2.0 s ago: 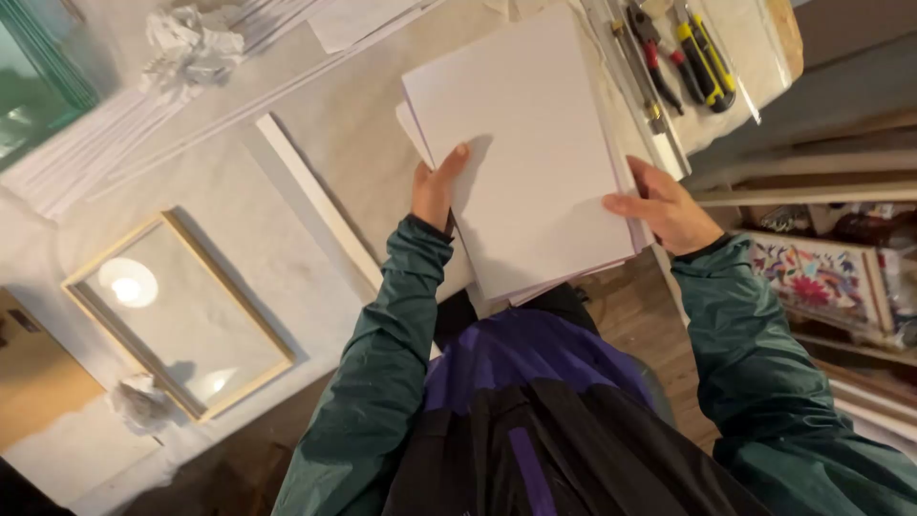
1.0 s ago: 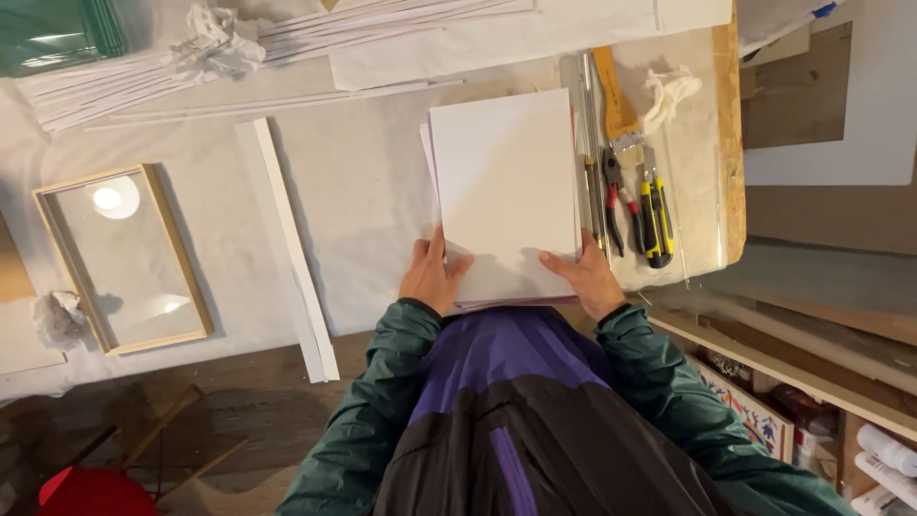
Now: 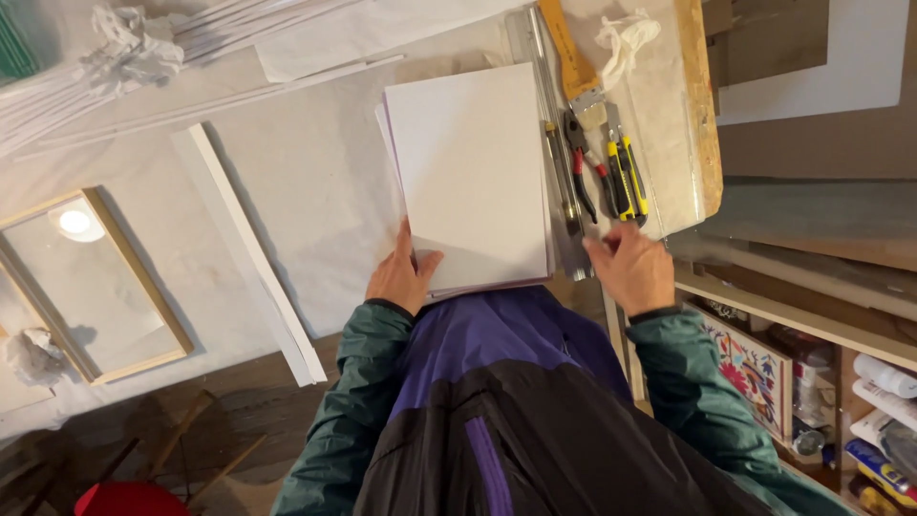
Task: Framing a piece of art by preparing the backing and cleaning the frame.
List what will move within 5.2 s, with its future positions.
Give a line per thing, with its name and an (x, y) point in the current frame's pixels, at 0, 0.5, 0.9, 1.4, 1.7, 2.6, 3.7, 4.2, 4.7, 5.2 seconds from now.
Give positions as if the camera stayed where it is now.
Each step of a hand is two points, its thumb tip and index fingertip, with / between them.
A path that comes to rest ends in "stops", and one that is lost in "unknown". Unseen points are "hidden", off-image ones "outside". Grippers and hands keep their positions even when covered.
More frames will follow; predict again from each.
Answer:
stack of white backing boards: (468, 181) (466, 174) (466, 175) (463, 173) (464, 168) (470, 169) (469, 176) (467, 178) (472, 176) (484, 142)
single white backing board: (468, 178) (467, 171) (467, 172) (465, 170) (466, 165) (472, 167) (469, 173) (467, 176) (471, 174) (484, 139)
metal ruler: (553, 143) (558, 145) (562, 147) (591, 152) (605, 149) (605, 149) (619, 137) (603, 225) stops
brass-tipped glass cutter: (560, 175) (564, 171) (567, 173) (594, 158) (605, 153) (605, 153) (623, 130) (599, 147) stops
left hand: (438, 254)/(402, 215) (435, 248)/(404, 209) (437, 249)/(406, 210) (437, 250)/(407, 214) (438, 248)/(408, 212) (438, 250)/(411, 215) (436, 254)/(408, 217) (432, 255)/(409, 230) (436, 257)/(415, 232) (457, 233)/(420, 200)
right hand: (590, 238)/(612, 236) (583, 257)/(572, 263) (590, 258)/(576, 259) (620, 246)/(605, 253) (677, 229)/(699, 230) (653, 246)/(678, 233) (645, 239)/(627, 245) (552, 234)/(567, 218) (517, 233)/(549, 230) (528, 201)/(564, 186)

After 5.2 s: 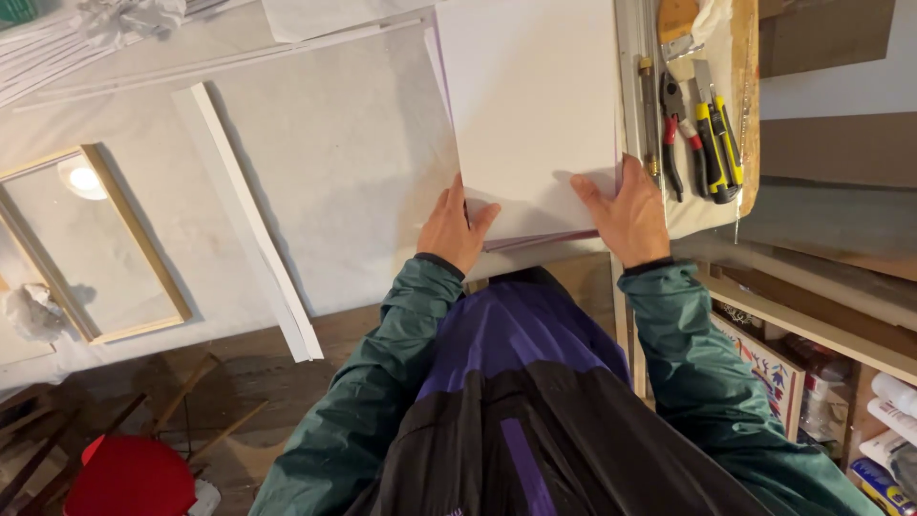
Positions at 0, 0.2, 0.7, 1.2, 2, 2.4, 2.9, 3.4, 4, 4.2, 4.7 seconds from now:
stack of white backing boards: (530, 118) (532, 117) (579, 119) stops
single white backing board: (532, 115) (533, 114) (581, 116) stops
long folded white cardboard strip: (249, 221) (249, 221) (286, 218) (377, 208) (474, 200) (450, 203) (418, 186) stops
thin white paper offcut: (229, 63) (229, 63) (229, 63) (229, 63) (229, 63) (229, 63) (229, 63) (229, 63) (229, 63) (247, 29) (260, 35)
left hand: (495, 207)/(460, 170) (494, 213)/(454, 171) (307, 326)/(282, 340) (351, 367)/(349, 356) (268, 260)/(253, 234) (316, 217)/(315, 215) (336, 281)/(329, 233) (44, 141)/(57, 132) (179, 43)/(176, 21) (193, 32)/(199, 26) (200, 31)/(197, 9)
right hand: (576, 182)/(615, 170) (576, 201)/(616, 158) (504, 294)/(508, 280) (345, 295)/(339, 283) (476, 246)/(495, 240) (456, 248)/(474, 243) (326, 259)/(337, 243) (289, 291)/(299, 276) (366, 265)/(376, 251) (382, 261)/(389, 246) (387, 252)/(394, 238)

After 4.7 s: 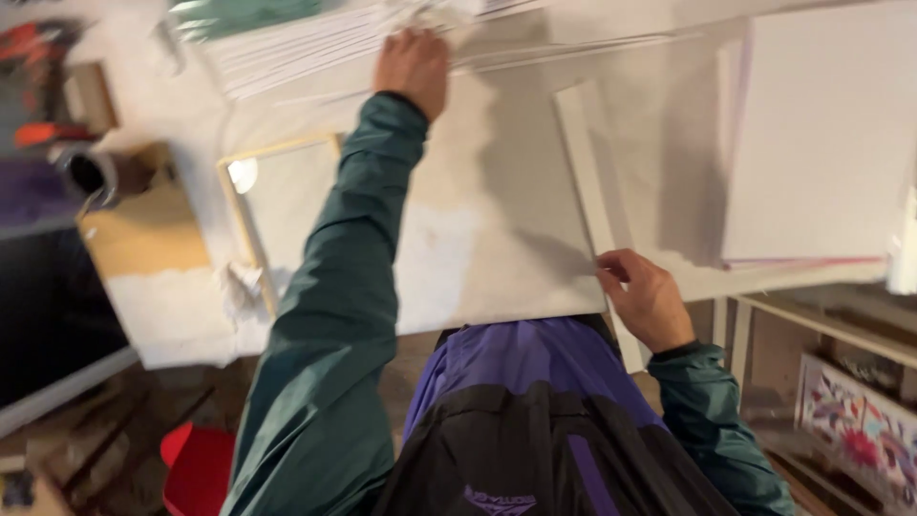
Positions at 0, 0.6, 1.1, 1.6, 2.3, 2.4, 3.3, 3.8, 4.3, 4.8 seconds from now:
single white backing board: (828, 133) (828, 133) (828, 133) (828, 133) (808, 173) (803, 173) (824, 192) (806, 202) (716, 178) (557, 233)
thin white paper offcut: (494, 63) (547, 98) (442, 45) hidden hidden hidden hidden hidden hidden hidden
left hand: (434, 60)/(435, 41) (451, 127)/(460, 98) (369, 64)/(381, 57) (537, 175)/(541, 171) (715, 245)/(710, 220) (715, 242)/(710, 222) (686, 254)/(691, 219) (707, 262)/(702, 234) (495, 192)/(564, 170) (464, 273)/(450, 246)
right hand: (597, 272)/(601, 258) (562, 261)/(563, 247) (566, 313)/(573, 299) (837, 266)/(855, 261) (875, 232)/(894, 227) (874, 232)/(891, 226) (814, 262)/(860, 238) (871, 265)/(863, 266) (782, 275)/(796, 289) (662, 307)/(676, 282)

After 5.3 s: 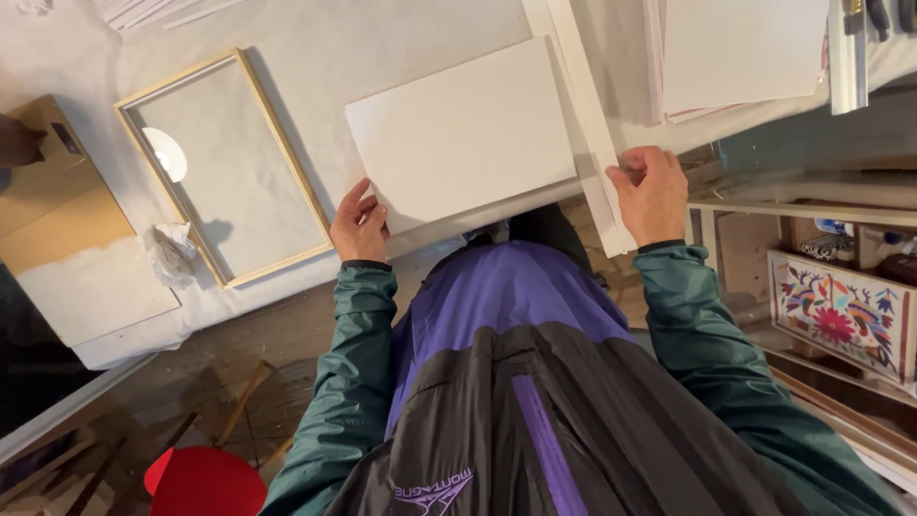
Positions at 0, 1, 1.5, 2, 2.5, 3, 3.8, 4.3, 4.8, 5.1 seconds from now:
single white backing board: (461, 135) (477, 108) (477, 108) (477, 108) (452, 103) stops
long folded white cardboard strip: (587, 122) outside stops
large yellow and black utility knife: hidden hidden hidden hidden (580, 71) (549, 54) (546, 51) (550, 59) (565, 93) (575, 123)
left hand: (381, 208)/(367, 181) (393, 191)/(383, 174) (492, 152)/(492, 128) (527, 145)/(526, 95) (542, 147)/(528, 47) stops
right hand: (611, 172)/(625, 162) (792, 85)/(798, 73) unknown

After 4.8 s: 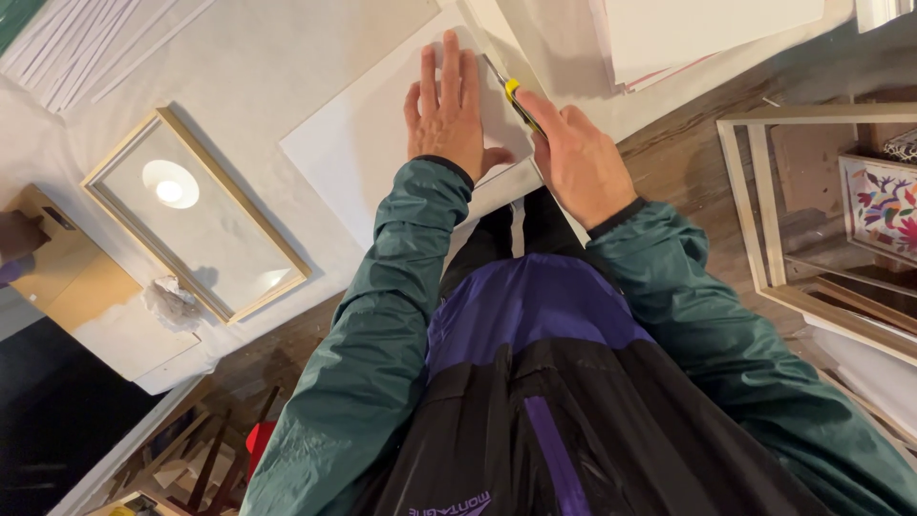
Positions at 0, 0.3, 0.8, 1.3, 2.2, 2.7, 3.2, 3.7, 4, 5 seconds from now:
large yellow and black utility knife: (519, 100) (536, 132) (560, 173) (568, 195) (588, 177) (564, 160) (515, 64) (493, 48) (501, 63) (561, 160)
right hand: (536, 138)/(523, 90) (552, 167)/(539, 121) (570, 205)/(560, 163) (581, 224)/(572, 184) (592, 208)/(591, 162) (573, 190)/(567, 147) (530, 104)/(523, 50) (509, 85)/(497, 34) (521, 102)/(507, 52) (572, 192)/(566, 149)

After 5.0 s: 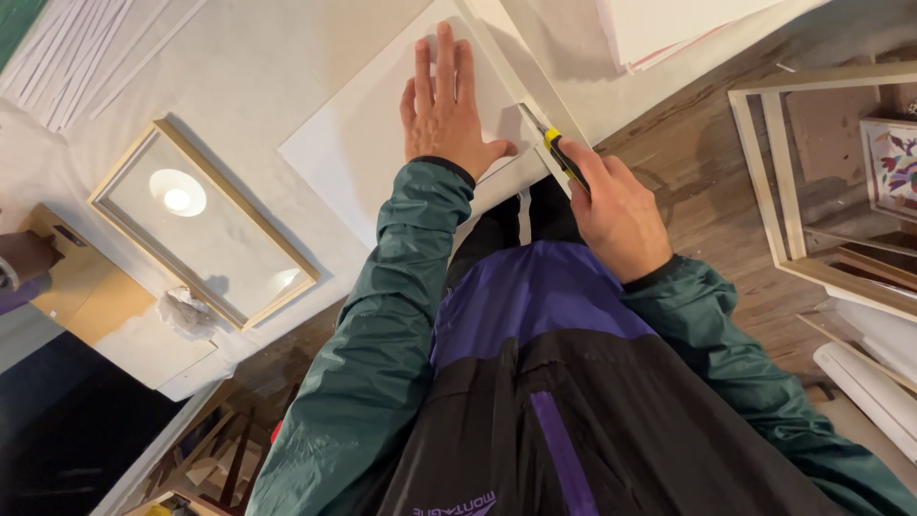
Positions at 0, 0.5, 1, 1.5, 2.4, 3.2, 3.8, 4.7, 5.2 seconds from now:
single white backing board: (398, 125) (397, 124) (395, 123) (394, 121) (396, 123) (382, 140) stops
large yellow and black utility knife: (562, 152) (564, 150) (495, 43) (493, 47) (600, 150) (736, 168) (365, 396) (331, 398) (341, 337)
left hand: (509, 150)/(457, 42) (509, 150)/(459, 42) (506, 154)/(456, 41) (507, 155)/(458, 40) (508, 151)/(456, 41) (512, 166)/(501, 81) (554, 193)/(576, 154) (574, 217)/(599, 187) (549, 200)/(545, 188)
right hand: (575, 185)/(567, 140) (577, 183)/(569, 138) (514, 83)/(502, 30) (512, 87)/(498, 37) (604, 185)/(612, 135) (703, 193)/(736, 185) (414, 339)/(405, 330) (390, 350)/(367, 341) (411, 327)/(378, 306)

